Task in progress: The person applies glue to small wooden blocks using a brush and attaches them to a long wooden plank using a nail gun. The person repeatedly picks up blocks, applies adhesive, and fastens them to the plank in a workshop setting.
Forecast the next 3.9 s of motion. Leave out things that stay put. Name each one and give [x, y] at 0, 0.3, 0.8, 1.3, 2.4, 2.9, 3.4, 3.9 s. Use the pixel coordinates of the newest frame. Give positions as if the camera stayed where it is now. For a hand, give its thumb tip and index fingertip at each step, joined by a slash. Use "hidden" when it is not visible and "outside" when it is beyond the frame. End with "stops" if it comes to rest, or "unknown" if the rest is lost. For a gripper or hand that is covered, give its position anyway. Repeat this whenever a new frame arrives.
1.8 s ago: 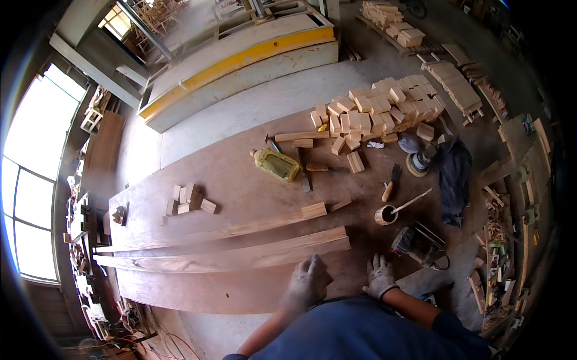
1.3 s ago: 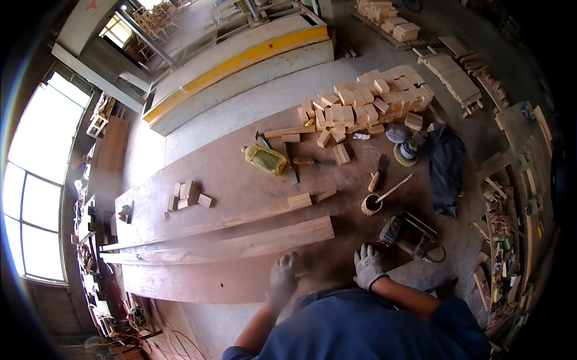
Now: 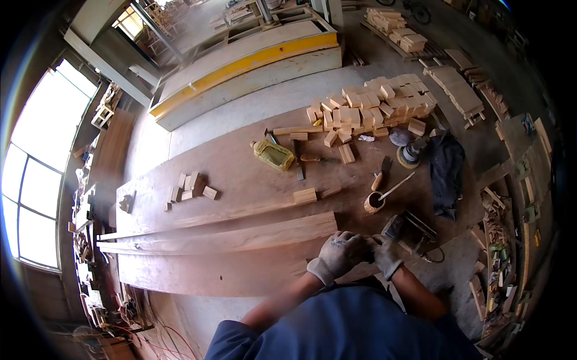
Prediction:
small wooden block: [365, 247] [360, 231] [348, 227] [348, 223] [351, 220] [351, 218] [350, 218] [346, 213]
long wooden glue brush: [398, 186] [398, 186] [398, 186] [397, 193] [406, 195] [406, 199] [408, 201] [414, 202]
left hand: [364, 255]/[364, 238] [364, 240]/[359, 223] [348, 226]/[349, 222] [344, 220]/[351, 220] [345, 218]/[353, 212] [344, 215]/[352, 210] [342, 214]/[351, 211] [339, 212]/[346, 212]
right hand: [367, 238]/[365, 245] [390, 219]/[391, 218] [388, 188]/[387, 191] [390, 194]/[389, 198] [405, 191]/[401, 194] [406, 194]/[401, 197] [412, 195]/[406, 197] [419, 196]/[412, 198]

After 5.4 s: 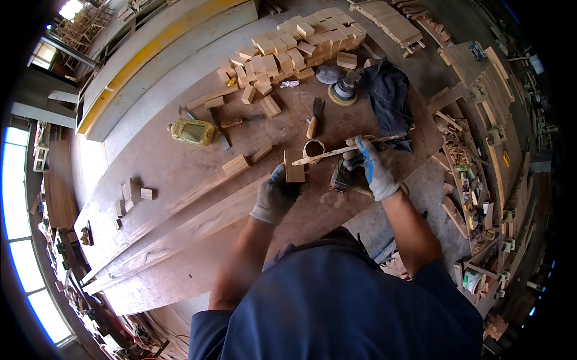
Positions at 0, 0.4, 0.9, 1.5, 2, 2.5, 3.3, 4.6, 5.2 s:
small wooden block: [294, 166] [296, 167] [291, 165] [291, 168] [285, 166] [282, 164] [279, 165] [274, 159] [273, 158]
long wooden glue brush: [348, 149] [345, 145] [342, 167] [351, 149] [343, 170] [350, 160] [352, 146] [332, 185] [330, 173]
left hand: [278, 167]/[296, 161] [285, 171]/[299, 162] [287, 173]/[293, 163] [274, 167]/[292, 159] [269, 165]/[289, 158] [269, 169]/[283, 157] [270, 170]/[282, 156] [273, 167]/[278, 155] [257, 161]/[271, 152]
right hand: [359, 138]/[351, 143] [352, 138]/[343, 138] [344, 162]/[336, 163] [355, 145]/[348, 142] [346, 175]/[340, 168] [353, 162]/[345, 156] [358, 144]/[351, 139] [338, 197]/[327, 195] [331, 182]/[328, 170]

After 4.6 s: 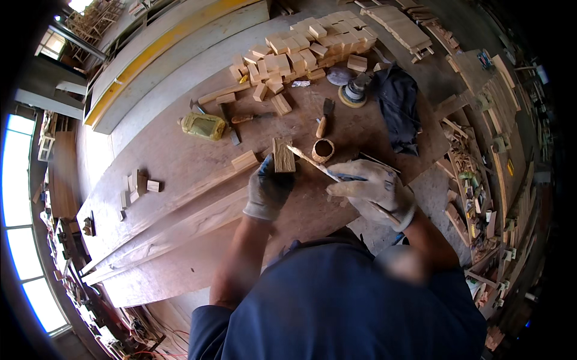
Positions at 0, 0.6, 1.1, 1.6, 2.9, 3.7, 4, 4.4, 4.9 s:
small wooden block: [284, 156] [283, 155] [282, 152] [281, 153] [253, 177] [275, 181] stops
long wooden glue brush: [341, 182] [339, 170] [315, 183] [347, 177] [348, 138] [347, 133] stops
left hand: [283, 163]/[288, 152] [267, 156]/[281, 148] [267, 155]/[282, 147] [266, 155]/[280, 146] [257, 182]/[252, 170] [274, 199]/[275, 181] [274, 199]/[274, 180] [279, 201]/[275, 178] [279, 194]/[279, 184]
right hand: [347, 194]/[336, 191] [341, 178]/[338, 166] [329, 200]/[322, 196] [353, 179]/[344, 174] [340, 136]/[339, 140] [323, 224]/[323, 204] [324, 223]/[323, 203] [318, 222]/[321, 203] [283, 193]/[287, 188]

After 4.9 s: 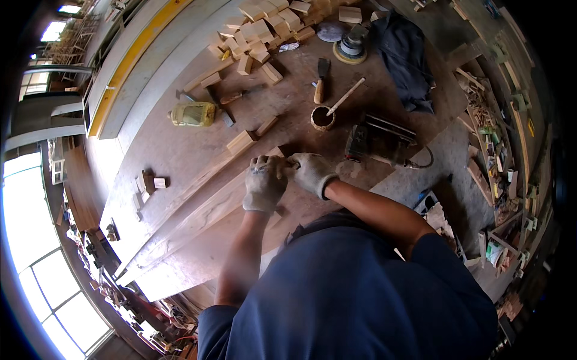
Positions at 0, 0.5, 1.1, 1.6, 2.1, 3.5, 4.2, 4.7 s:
pneumatic nail gun: [378, 141] [378, 141] [378, 141] [378, 141] [376, 140] [318, 142] stops
right hand: [285, 171]/[290, 164] [285, 170]/[292, 164] [285, 169]/[293, 164] [327, 158]/[332, 156] [374, 160]/[374, 136] [324, 160]/[321, 156] [325, 161]/[322, 157] [325, 156]/[318, 153]

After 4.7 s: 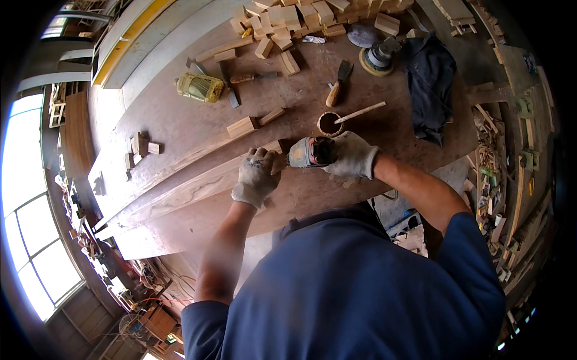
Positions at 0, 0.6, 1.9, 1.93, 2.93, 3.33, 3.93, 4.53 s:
small wooden block: [273, 148] [273, 148] [274, 147] [273, 147] [278, 145] [281, 153] [282, 157] [287, 156]
pneumatic nail gun: [316, 152] [316, 152] [318, 150] [318, 151] [262, 154] [249, 150] [235, 153] [225, 163]
left hand: [277, 168]/[275, 155] [277, 169]/[276, 155] [278, 167]/[276, 155] [278, 167]/[276, 155] [295, 154]/[294, 145] [305, 151]/[301, 138] [299, 137]/[298, 123] [307, 142]/[308, 130]
right hand: [324, 162]/[317, 157] [322, 160]/[318, 157] [323, 162]/[321, 158] [324, 163]/[321, 158] [276, 173]/[273, 152] [262, 169]/[263, 153] [253, 166]/[259, 148] [243, 165]/[251, 148]

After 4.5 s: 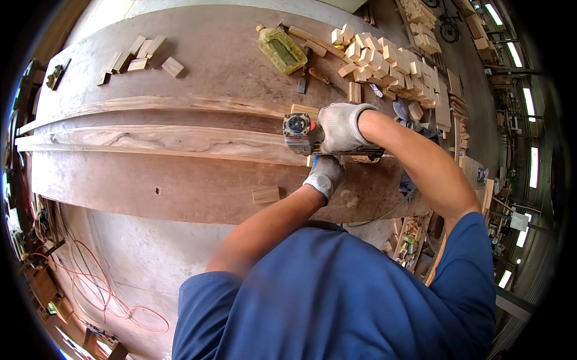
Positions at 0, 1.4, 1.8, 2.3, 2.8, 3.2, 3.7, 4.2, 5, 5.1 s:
small wooden block: [310, 160] [310, 159] [310, 160] [310, 158] [317, 146] [315, 146] [315, 147] [316, 145] hidden hidden
pneumatic nail gun: [308, 135] [297, 136] [298, 135] [309, 129] [377, 197] [380, 187] [378, 189] [384, 195] stops
left hand: [341, 157]/[340, 149] [340, 157]/[337, 147] [339, 158]/[337, 151] [340, 153]/[336, 147] [310, 159]/[313, 153] [301, 162]/[309, 150] [301, 160]/[306, 150] [302, 163]/[310, 149] [295, 161]/[306, 144] [289, 163]/[297, 145]
right hand: [330, 147]/[335, 137] [320, 144]/[326, 135] [321, 144]/[326, 135] [334, 146]/[340, 134] [377, 215]/[377, 207] [377, 200]/[388, 189] [368, 201]/[380, 188] [317, 164]/[315, 165] [311, 154]/[311, 149] [311, 153]/[309, 149]

